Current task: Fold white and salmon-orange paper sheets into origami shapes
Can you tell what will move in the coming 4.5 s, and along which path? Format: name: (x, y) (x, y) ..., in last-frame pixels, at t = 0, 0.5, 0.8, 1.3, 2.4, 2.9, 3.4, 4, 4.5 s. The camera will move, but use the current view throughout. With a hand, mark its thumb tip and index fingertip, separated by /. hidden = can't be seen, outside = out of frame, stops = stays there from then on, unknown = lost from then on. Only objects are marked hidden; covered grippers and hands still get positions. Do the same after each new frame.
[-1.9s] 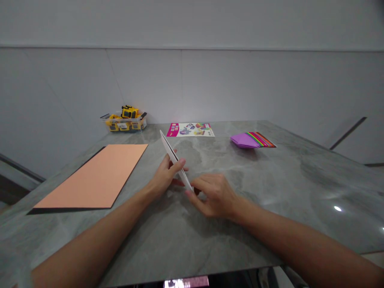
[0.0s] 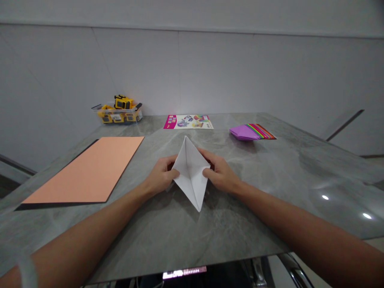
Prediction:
white folded origami paper: (191, 172) (191, 174) (190, 169) (197, 187) (192, 199) (198, 197) (204, 201) (198, 189) (200, 179)
left hand: (178, 176)/(191, 167) (179, 174)/(192, 169) (175, 173)/(186, 158) (192, 170)/(193, 166) (193, 167)/(188, 178) (194, 168)/(189, 179) (198, 179)/(200, 186) (191, 175)/(198, 174) (197, 180)/(202, 156)
right hand: (205, 172)/(191, 148) (203, 169)/(189, 164) (207, 167)/(192, 148) (196, 165)/(187, 155) (203, 181)/(196, 181) (204, 171)/(198, 173) (199, 165)/(196, 167) (205, 150)/(199, 157) (201, 166)/(204, 174)

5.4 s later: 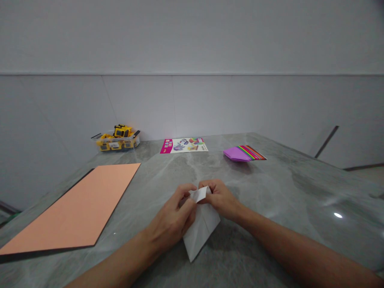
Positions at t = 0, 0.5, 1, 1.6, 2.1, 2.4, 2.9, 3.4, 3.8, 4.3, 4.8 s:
white folded origami paper: (201, 222) (200, 218) (196, 210) (191, 208) (192, 210) (193, 213) (182, 219) (183, 211) (185, 209) (184, 190) (186, 212)
left hand: (194, 208)/(202, 211) (197, 209)/(198, 203) (190, 192)/(190, 190) (195, 205)/(197, 205) (185, 188)/(189, 206) (183, 189)/(183, 209) (173, 185)/(173, 198) (169, 178)/(172, 189) (173, 174)/(175, 193) (179, 181)/(184, 182) (185, 196)/(184, 202)
right hand: (196, 198)/(206, 203) (198, 196)/(205, 201) (195, 194)/(197, 198) (196, 187)/(196, 177) (196, 189)/(197, 199) (196, 190)/(196, 201) (195, 195)/(192, 214) (190, 195)/(186, 209) (179, 216)/(177, 226) (187, 197)/(197, 217) (192, 197)/(198, 215)

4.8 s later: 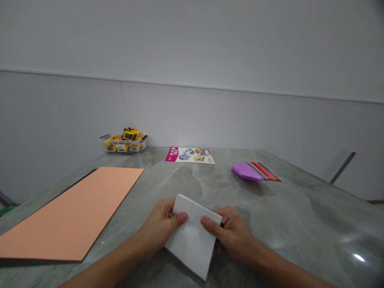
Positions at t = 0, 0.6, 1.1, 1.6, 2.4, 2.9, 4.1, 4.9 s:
white folded origami paper: (193, 235) (186, 245) (185, 240) (193, 235) (183, 223) (184, 226) (187, 227) (195, 199)
left hand: (192, 214)/(191, 221) (187, 202)/(183, 220) (181, 191)/(177, 214) (180, 188)/(180, 211) (165, 183)/(172, 207) (170, 183)/(174, 209) (187, 201)/(185, 210) (183, 195)/(189, 197)
right hand: (201, 217)/(206, 241) (198, 228)/(209, 265) (193, 231)/(202, 267) (188, 253)/(179, 246) (175, 262)/(171, 272) (175, 267)/(183, 286) (192, 225)/(194, 238) (207, 196)/(206, 210)

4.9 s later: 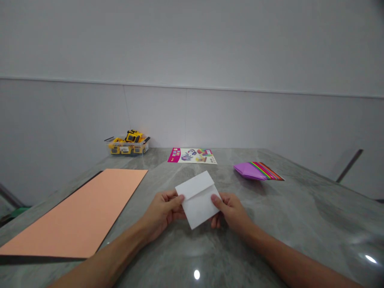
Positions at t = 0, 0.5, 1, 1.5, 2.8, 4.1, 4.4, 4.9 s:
white folded origami paper: (198, 199) (198, 195) (184, 207) (189, 203) (195, 235) (199, 220) (198, 219) (187, 210)
left hand: (186, 195)/(192, 197) (189, 197)/(186, 191) (206, 231)/(198, 189) (191, 210)/(192, 206) (197, 214)/(198, 225) (198, 220)/(199, 205) (198, 215)/(196, 202) (176, 196)/(188, 194)
right hand: (210, 196)/(209, 209) (207, 194)/(205, 207) (194, 243)/(193, 198) (203, 215)/(209, 182) (199, 226)/(196, 228) (200, 209)/(198, 211) (201, 207)/(199, 208) (205, 224)/(196, 225)

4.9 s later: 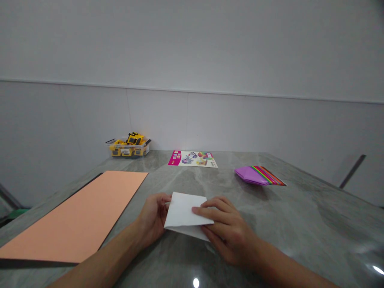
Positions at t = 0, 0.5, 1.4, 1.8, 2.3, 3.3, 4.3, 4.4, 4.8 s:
white folded origami paper: (188, 214) (194, 228) (200, 223) (200, 226) (205, 219) (206, 219) (197, 237) (198, 237) (197, 241)
left hand: (177, 201)/(189, 198) (185, 217)/(196, 209) (193, 213)/(187, 217) (194, 218)/(189, 217) (190, 209)/(187, 212) (192, 214)/(185, 220) (201, 223)/(193, 224) (203, 226)/(193, 231) (196, 216)/(194, 236)
right hand: (206, 229)/(198, 231) (198, 280)/(179, 277) (209, 216)/(203, 190) (206, 225)/(194, 213) (210, 218)/(198, 208) (212, 219)/(200, 214) (203, 223)/(200, 229) (203, 228)/(202, 236) (204, 225)/(204, 229)

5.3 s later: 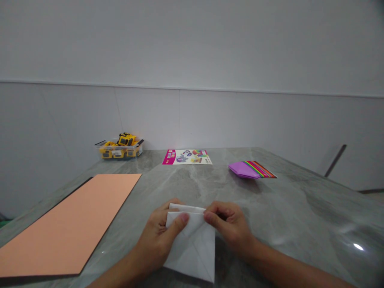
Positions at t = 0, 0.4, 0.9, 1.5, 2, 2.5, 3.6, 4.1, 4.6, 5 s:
white folded origami paper: (191, 242) (190, 242) (190, 241) (192, 240) (196, 244) (200, 249) (206, 259) (203, 255) (203, 248) (193, 207)
left hand: (188, 214)/(191, 227) (186, 215)/(186, 236) (188, 217)/(188, 237) (189, 217)/(188, 234) (193, 218)/(193, 231) (196, 222)/(197, 232) (196, 234)/(179, 251) (193, 225)/(178, 244) (193, 222)/(182, 242) (181, 204)/(178, 221)
right hand: (203, 213)/(206, 226) (201, 214)/(202, 222) (204, 218)/(216, 235) (203, 220)/(214, 235) (203, 221)/(212, 236) (201, 227)/(198, 238) (202, 217)/(214, 236) (198, 216)/(206, 234) (198, 229)/(197, 235) (206, 200)/(193, 203)

